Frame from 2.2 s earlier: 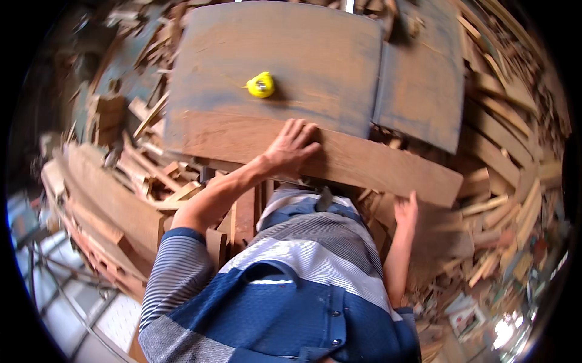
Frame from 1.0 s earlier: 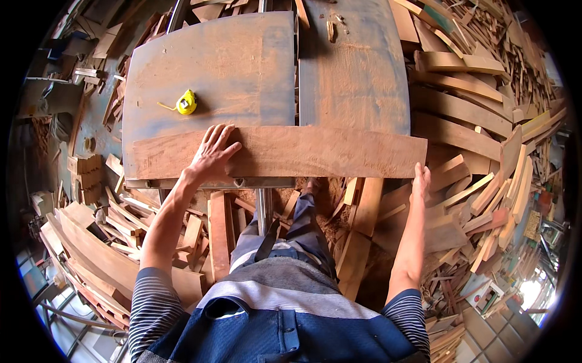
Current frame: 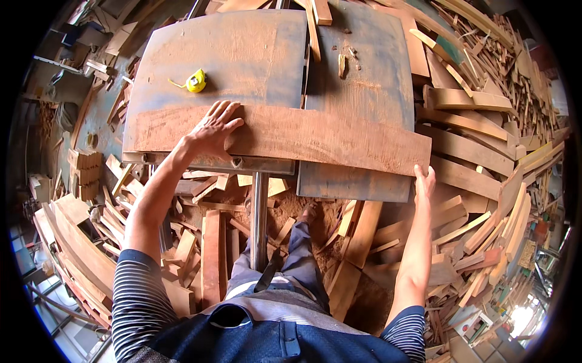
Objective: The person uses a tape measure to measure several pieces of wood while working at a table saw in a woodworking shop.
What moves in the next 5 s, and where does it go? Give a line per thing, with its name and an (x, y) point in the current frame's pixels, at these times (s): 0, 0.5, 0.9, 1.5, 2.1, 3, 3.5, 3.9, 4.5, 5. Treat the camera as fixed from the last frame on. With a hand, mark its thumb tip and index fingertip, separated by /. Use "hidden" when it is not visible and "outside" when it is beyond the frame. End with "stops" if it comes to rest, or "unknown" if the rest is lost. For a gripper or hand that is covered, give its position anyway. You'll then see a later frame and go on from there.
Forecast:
long reddish wooden plank: (282, 132) (283, 134) (284, 133) (284, 133) (283, 129) (282, 108) (281, 101) (282, 97) (284, 90) (285, 85)
sliding saw table top: (218, 82) (220, 81) (221, 79) (223, 78) (222, 76) (220, 61) (222, 55) (225, 51) (228, 46) (228, 42)
left hand: (228, 156)/(241, 119) (230, 159)/(243, 119) (231, 155)/(240, 119) (232, 156)/(237, 119) (232, 151)/(239, 115) (232, 131)/(240, 94) (236, 124)/(244, 86) (237, 118)/(246, 81) (236, 112)/(246, 74) (237, 106)/(247, 69)
right hand: (417, 165)/(429, 165) (417, 165)/(429, 165) (417, 166)/(429, 166) (415, 166)/(427, 166) (414, 162)/(428, 163) (415, 143)/(428, 146) (418, 138)/(431, 140) (419, 133)/(430, 135) (419, 127)/(430, 129) (419, 123)/(431, 126)

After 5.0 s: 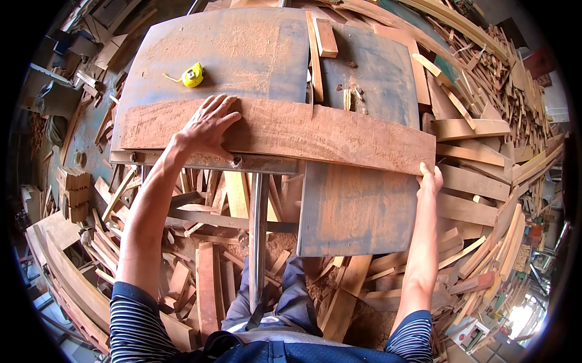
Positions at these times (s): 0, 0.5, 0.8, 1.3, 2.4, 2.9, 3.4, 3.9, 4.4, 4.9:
long reddish wooden plank: (280, 128) (281, 124) (282, 120) (282, 113) (233, 94) (215, 154) (214, 210) (211, 221) (212, 218) (213, 211)
short reddish plank offcut: hidden hidden hidden hidden (359, 118) (383, 170) (365, 231) (356, 257) (348, 267) (358, 289)
sliding saw table top: (216, 79) (220, 74) (222, 72) (225, 64) (344, 18) (242, 112) (178, 241) (157, 243) outside outside
left hand: (228, 155)/(238, 112) (227, 150)/(238, 107) (228, 147)/(239, 103) (228, 140)/(240, 97) (224, 127)/(233, 83) (225, 188)/(231, 147) (229, 238)/(232, 201) (233, 247)/(236, 212) (225, 242)/(230, 205) (218, 237)/(224, 191)
right hand: (420, 163)/(431, 163) (422, 158)/(431, 158) (422, 156)/(430, 155) (422, 150)/(432, 151) (416, 138)/(423, 141) (414, 225)/(418, 224) (363, 296)/(359, 282) (351, 320)/(334, 311) (349, 316)/(343, 304) (362, 335)/(366, 322)

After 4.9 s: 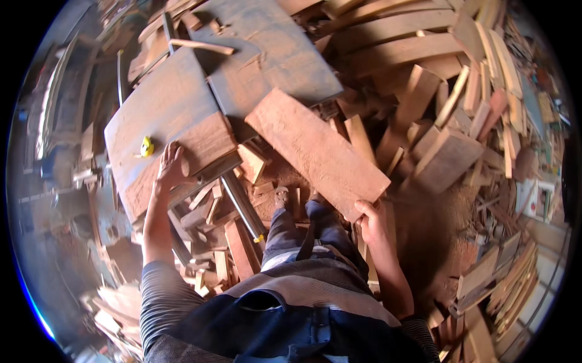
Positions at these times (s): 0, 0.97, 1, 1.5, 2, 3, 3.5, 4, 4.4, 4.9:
long reddish wooden plank: (180, 163) (192, 131) (195, 130) (192, 131) (183, 145) (179, 161) (221, 206) (223, 202) (227, 198) (272, 194)
short reddish plank offcut: (316, 152) (397, 333) (395, 343) (363, 356) (358, 351) (358, 351) hidden hidden hidden hidden
left hand: (194, 181)/(181, 146) (191, 171)/(183, 138) (192, 172)/(185, 138) (185, 174)/(182, 137) (181, 180)/(178, 142) (178, 189)/(170, 156) (209, 225)/(211, 204) (214, 224)/(200, 196) (187, 202)/(198, 197) (227, 183)/(235, 177)
right hand: (359, 203)/(361, 190) (374, 352)/(374, 349) (371, 360)/(370, 357) (342, 359)/(343, 354) (347, 324)/(345, 321) (343, 225)/(343, 219) (279, 219)/(275, 205) (285, 209)/(283, 202) (278, 210)/(281, 202) (351, 225)/(346, 213)

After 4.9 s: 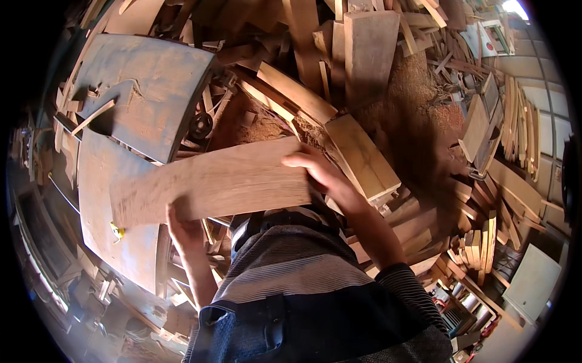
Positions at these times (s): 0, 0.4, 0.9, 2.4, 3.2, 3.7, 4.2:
long reddish wooden plank: (218, 184) (304, 161) (340, 163) (324, 150) stops
left hand: (170, 205)/(176, 195) (273, 152)/(277, 151) (253, 187)/(245, 180) (257, 124)/(252, 119) (268, 109)/(262, 101) (276, 106)/(266, 103) (268, 89)/(262, 88)
right hand: (287, 162)/(281, 154) (385, 204)/(377, 194) (356, 173)/(366, 172) (323, 152)/(325, 154) (316, 155)/(316, 156) (332, 150)/(331, 149) (314, 152)/(316, 154)

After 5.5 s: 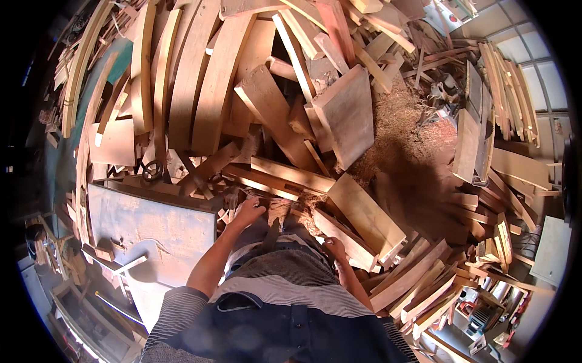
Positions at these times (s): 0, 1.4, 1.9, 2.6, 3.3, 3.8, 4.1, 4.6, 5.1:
pale wooden beam: (295, 56) (295, 56) (295, 56) (295, 56) (295, 56) (295, 56) (300, 59) (309, 65) (302, 66)
left hand: (263, 208)/(258, 205) (235, 197)/(229, 195) (227, 197)/(222, 193) (210, 195)/(207, 191) (211, 191)/(210, 195) (212, 201)/(210, 206) (211, 205)/(208, 210) (212, 208)/(209, 211) (213, 202)/(208, 206)
right hand: (322, 242)/(323, 238) (316, 247)/(319, 245) (311, 234)/(314, 230) (313, 227)/(315, 222) (317, 201)/(322, 197) (292, 82)/(293, 76) (284, 35)/(286, 19) (284, 25)/(290, 14) (282, 27)/(286, 15)

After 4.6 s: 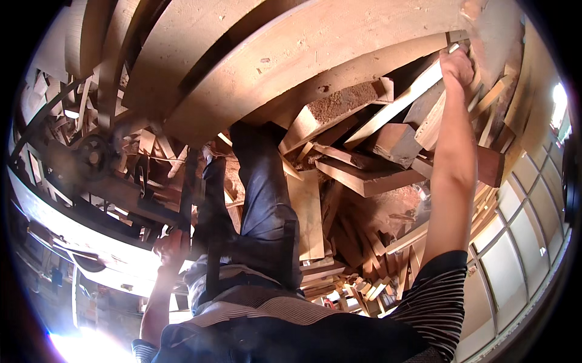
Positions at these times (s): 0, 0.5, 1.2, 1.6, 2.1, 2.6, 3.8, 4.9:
pale wooden beam: (400, 102) (397, 107) (377, 152) (400, 143) outside outside (108, 206) (110, 203)
yellow tape measure: (126, 287) (126, 287) (126, 287) (126, 287) (126, 287) (126, 287) (126, 287) (146, 280)
left hand: (184, 232)/(181, 238) (188, 230)/(183, 238) (186, 227)/(181, 232) (184, 226)/(180, 232) (187, 224)/(182, 221) (152, 357)/(167, 332) (159, 286)/(160, 285) (140, 280)/(139, 278)
right hand: (442, 48)/(462, 51) (443, 58)/(464, 60) (387, 152)/(415, 151) (438, 133)/(468, 129) unknown

